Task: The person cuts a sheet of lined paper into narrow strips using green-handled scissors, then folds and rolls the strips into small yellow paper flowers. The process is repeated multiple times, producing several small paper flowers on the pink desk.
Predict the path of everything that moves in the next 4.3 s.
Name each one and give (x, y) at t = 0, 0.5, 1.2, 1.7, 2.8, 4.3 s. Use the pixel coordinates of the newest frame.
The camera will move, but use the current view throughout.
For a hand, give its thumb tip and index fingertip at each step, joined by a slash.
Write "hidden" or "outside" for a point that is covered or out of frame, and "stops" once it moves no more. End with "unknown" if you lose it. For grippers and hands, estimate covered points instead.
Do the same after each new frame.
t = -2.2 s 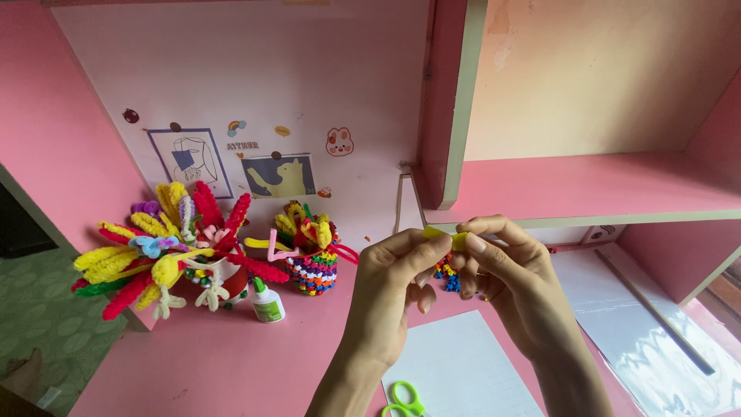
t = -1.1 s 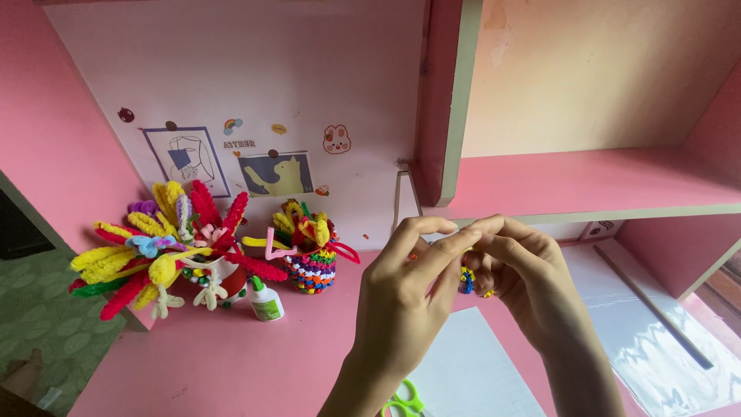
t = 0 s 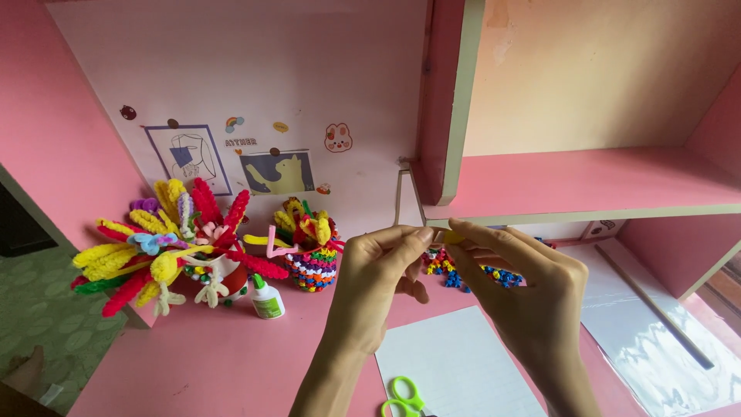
left hand: (429, 232)/(442, 249) (444, 236)/(453, 242) (440, 236)/(456, 239) (440, 238)/(450, 245) (435, 251)/(447, 259) (440, 244)/(448, 235)
right hand: (449, 248)/(452, 227) (451, 256)/(450, 228) (449, 257)/(450, 229) (449, 259)/(451, 231) (445, 262)/(448, 244) (448, 255)/(444, 223)

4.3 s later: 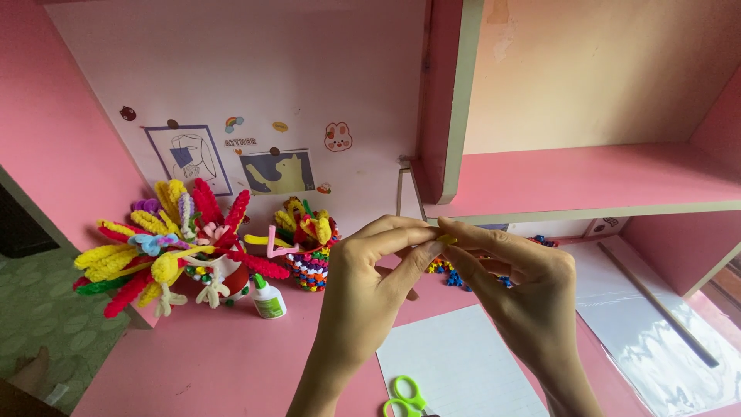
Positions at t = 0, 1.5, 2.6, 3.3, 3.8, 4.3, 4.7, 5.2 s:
yellow paper strip: (447, 239) (461, 240) (472, 243) stops
left hand: (441, 244)/(449, 234) (443, 239)/(450, 240) (455, 243)/(461, 246) stops
right hand: (448, 255)/(444, 223) (461, 251)/(451, 227) (478, 254)/(457, 221) (474, 246)/(470, 230) (474, 246)/(464, 232) (474, 247)/(466, 226) stops

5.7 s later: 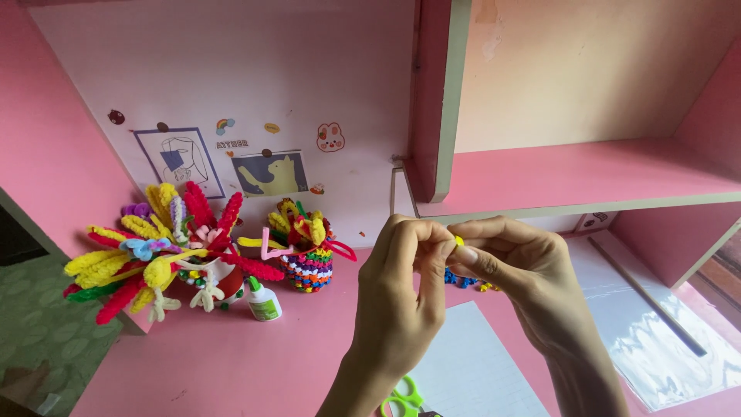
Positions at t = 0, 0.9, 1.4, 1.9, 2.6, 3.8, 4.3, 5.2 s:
green-handled scissors: (409, 401) (409, 401) outside outside (356, 384) (367, 394) (370, 395) (374, 400)
sheet of lined paper: (467, 371) (467, 371) (467, 371) outside hidden hidden hidden hidden
left hand: (439, 243)/(445, 249) (505, 299)/(485, 321) (382, 386)/(397, 394) outside (339, 416)/(334, 387) (345, 410)/outside (351, 409)/outside outside
right hand: (460, 254)/(448, 238) (518, 286)/(523, 279) (475, 343)/(492, 311) (466, 353)/(478, 320) (519, 354)/(507, 354) (521, 356)/(516, 365) (526, 353)/(517, 364) (511, 357)/(503, 369)

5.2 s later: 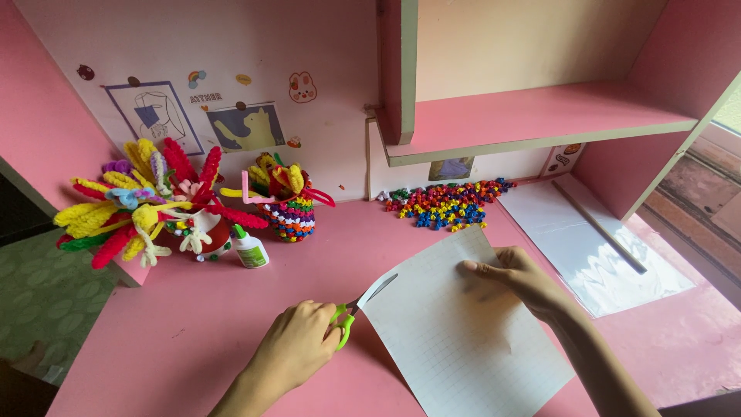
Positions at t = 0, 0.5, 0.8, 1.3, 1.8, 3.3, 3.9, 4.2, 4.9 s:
green-handled scissors: (351, 310) (353, 307) (354, 311) (354, 314) (354, 316) (367, 305) (368, 301) stops
sheet of lined paper: (464, 326) (461, 324) (452, 330) (450, 331) (446, 329) (436, 338) (428, 344) (427, 343) (417, 351)
left hand: (335, 327)/(324, 337) (337, 329)/(326, 337) (348, 331)/(330, 338) (340, 330)/(321, 338) (337, 329)/(322, 340) (344, 336)/(328, 339) (347, 325)/(326, 337) stops
right hand: (466, 266)/(462, 279) (465, 264)/(458, 279) (455, 269)/(452, 286) (444, 273)/(465, 295) (444, 269)/(440, 283) (430, 275)/(424, 287) (419, 283)/(414, 294) (420, 281)/(419, 293) (404, 293)/(411, 309)

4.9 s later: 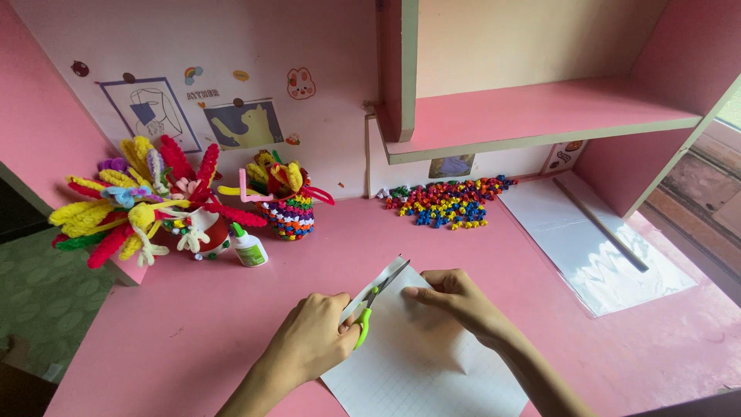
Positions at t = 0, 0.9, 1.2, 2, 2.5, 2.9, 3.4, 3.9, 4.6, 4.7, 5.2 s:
green-handled scissors: (370, 299) (365, 286) (371, 278) (385, 298) stops
sheet of lined paper: (418, 351) (414, 280) stops
yellow paper strip: hidden (349, 300) (360, 285) (439, 247) (415, 223) (442, 158) (406, 151) (403, 170) (388, 131) stops
left hand: (351, 323)/(333, 334) (350, 303)/(339, 322) (358, 293)/(353, 312) (347, 290)/(354, 299) (424, 221)/(420, 230) (416, 172)/(411, 184) (391, 147)/(400, 158) (390, 149)/(387, 157) (380, 133)/(375, 124) (380, 132)/(379, 121) (377, 135)/(390, 132)
right hand: (405, 292)/(412, 308) (427, 261)/(424, 234) (387, 294)/(399, 257) (423, 238)/(432, 235) (415, 202)/(416, 206) (447, 149)/(448, 152) (410, 154)/(398, 154) (395, 148)/(385, 173) (403, 138)/(384, 153) (402, 139)/(383, 152) (395, 140)/(405, 145)

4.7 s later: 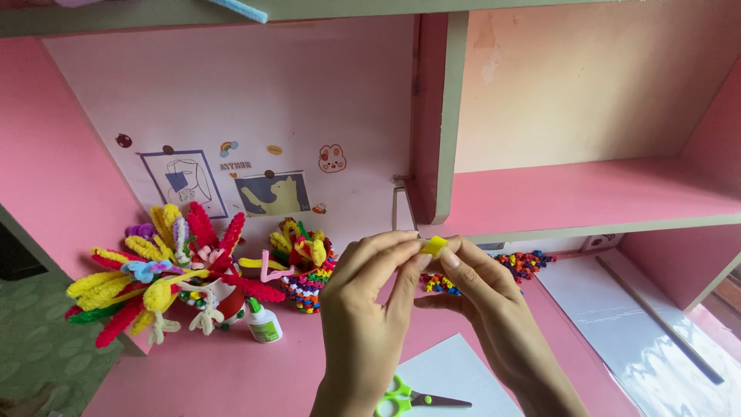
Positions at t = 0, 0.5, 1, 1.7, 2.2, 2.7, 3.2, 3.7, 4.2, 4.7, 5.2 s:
yellow paper strip: (432, 247) (429, 251) (431, 254) (426, 266) (442, 265) (448, 265) (443, 277) (437, 289) (439, 293) (445, 293) (435, 293)
left hand: (422, 255)/(422, 241) (418, 253)/(431, 246) (417, 254)/(426, 256) (431, 263)/(435, 271) (439, 266)/(446, 260) (441, 265)/(450, 249) (432, 259)/(446, 257) (427, 263)/(433, 259) (419, 263)/(428, 262) (431, 264)/(442, 262) (456, 277)/(438, 254)
right hand: (446, 256)/(421, 266) (437, 257)/(449, 261) (435, 265)/(434, 270) (446, 270)/(451, 275) (449, 272)/(458, 283) (457, 274)/(469, 285) (460, 267)/(466, 286) (444, 264)/(442, 262) (438, 270)/(428, 269) (447, 268)/(452, 263) (458, 278)/(447, 260)

